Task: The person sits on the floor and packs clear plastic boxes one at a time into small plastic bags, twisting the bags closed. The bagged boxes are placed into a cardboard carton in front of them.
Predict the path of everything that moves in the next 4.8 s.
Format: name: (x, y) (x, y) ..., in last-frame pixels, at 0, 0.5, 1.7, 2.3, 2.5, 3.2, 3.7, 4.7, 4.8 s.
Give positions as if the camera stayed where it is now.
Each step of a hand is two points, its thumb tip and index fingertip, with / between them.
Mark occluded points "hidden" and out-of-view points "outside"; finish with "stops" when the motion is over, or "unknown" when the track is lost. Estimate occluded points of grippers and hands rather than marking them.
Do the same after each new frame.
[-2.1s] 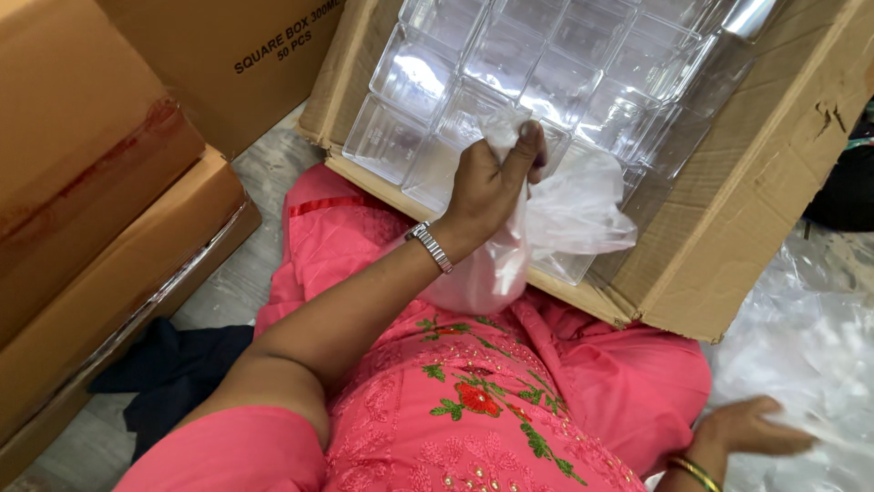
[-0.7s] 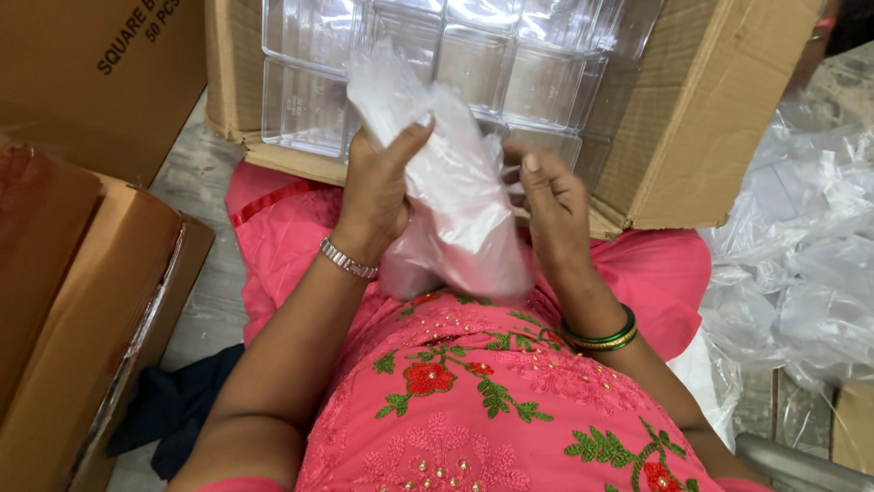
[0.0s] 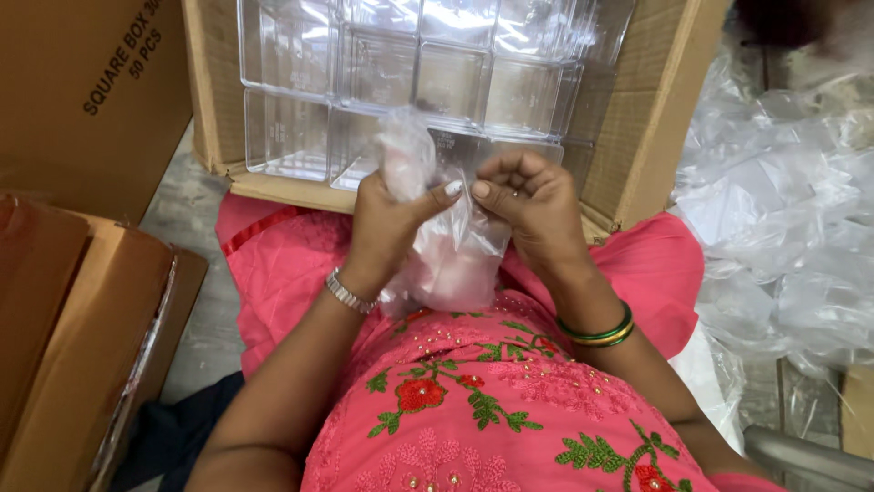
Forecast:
bunch of thin plastic bags: (430, 219) (407, 214) (394, 251) (403, 218) (405, 223) (406, 221) (437, 248) (439, 198) (440, 199)
small clear plastic bag: (467, 225) (449, 235) (486, 199) (419, 128) (420, 136) (440, 130) (568, 176) (769, 209) (778, 203)
left hand: (444, 188)/(435, 178) (436, 184)/(428, 174) (432, 167)/(442, 178) (424, 146)/(408, 127) (424, 146)/(408, 121) (430, 130)/(428, 123) (494, 158)/(498, 164) (425, 114)/(453, 108) (433, 117)/(455, 109)
right hand: (490, 181)/(489, 162) (482, 197)/(482, 179) (598, 149)/(595, 160) (476, 145)/(469, 116) (477, 149)/(468, 128) (513, 152)/(504, 122) (544, 173)/(533, 152) (772, 226)/(767, 239) (799, 213)/(803, 221)

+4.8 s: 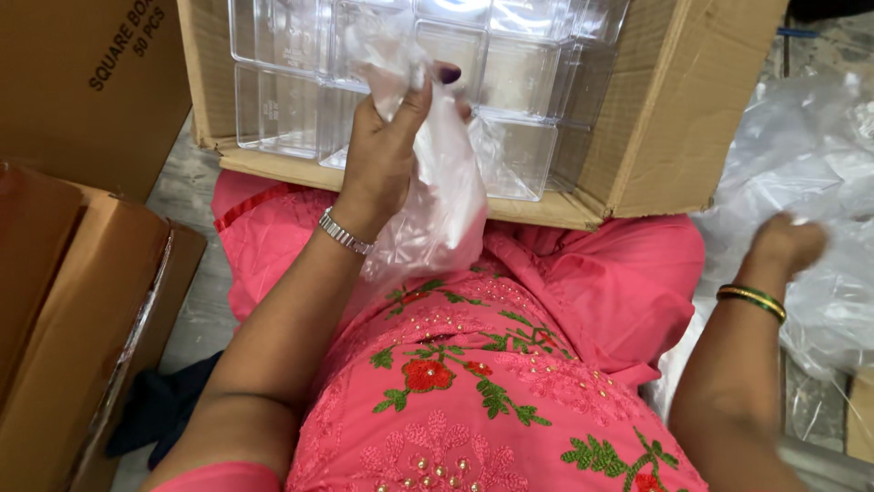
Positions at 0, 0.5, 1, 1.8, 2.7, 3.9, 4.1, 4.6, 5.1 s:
bunch of thin plastic bags: (430, 171) (422, 191) (402, 202) (433, 209) (439, 182) (466, 209) (439, 199) (419, 186) (360, 193)
small clear plastic bag: (799, 191) (768, 205) hidden hidden hidden hidden hidden hidden hidden
small clear plastic bag: hidden (468, 178) (453, 215) (485, 231) (497, 176) (684, 227) (776, 243) (802, 158) hidden
left hand: (422, 82)/(448, 75) (447, 143)/(434, 117) (436, 175)/(434, 162) (470, 181)/(478, 190) (456, 149)/(446, 161) (491, 159)/(491, 160) (447, 145)/(438, 128) (372, 101)/(417, 85) (385, 163)/(382, 124)
right hand: (822, 202)/(825, 212) (491, 145)/(493, 134) (511, 184)/(511, 175) (569, 182)/(540, 188) (563, 145)/(574, 119) (732, 224)/(704, 197) (829, 259)/(829, 249) (777, 170)/(796, 176) (436, 134)/(430, 127)

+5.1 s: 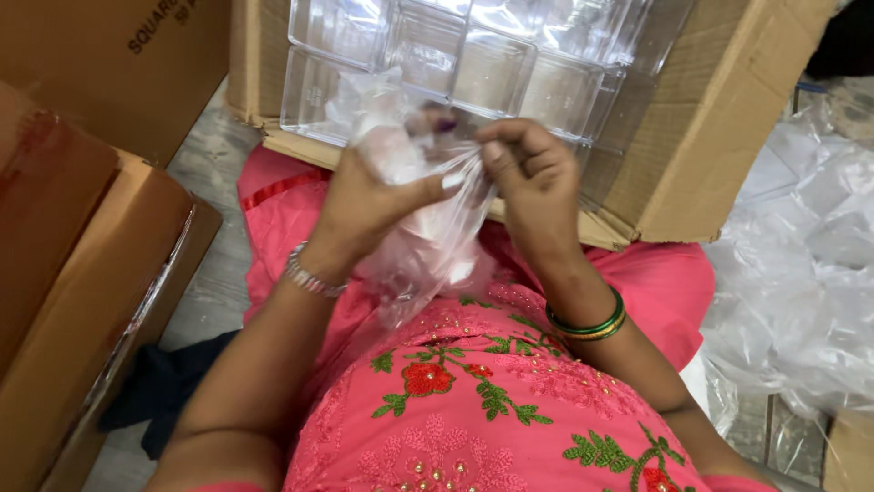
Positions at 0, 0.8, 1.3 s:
bunch of thin plastic bags: (407, 191) (354, 199) (359, 172)
small clear plastic bag: (451, 212) (435, 193) (413, 169)
left hand: (438, 165)/(436, 126) (365, 142)/(362, 125) (371, 106)/(364, 104)
right hand: (489, 142)/(484, 135) (510, 105)/(514, 98) (462, 126)/(449, 106)

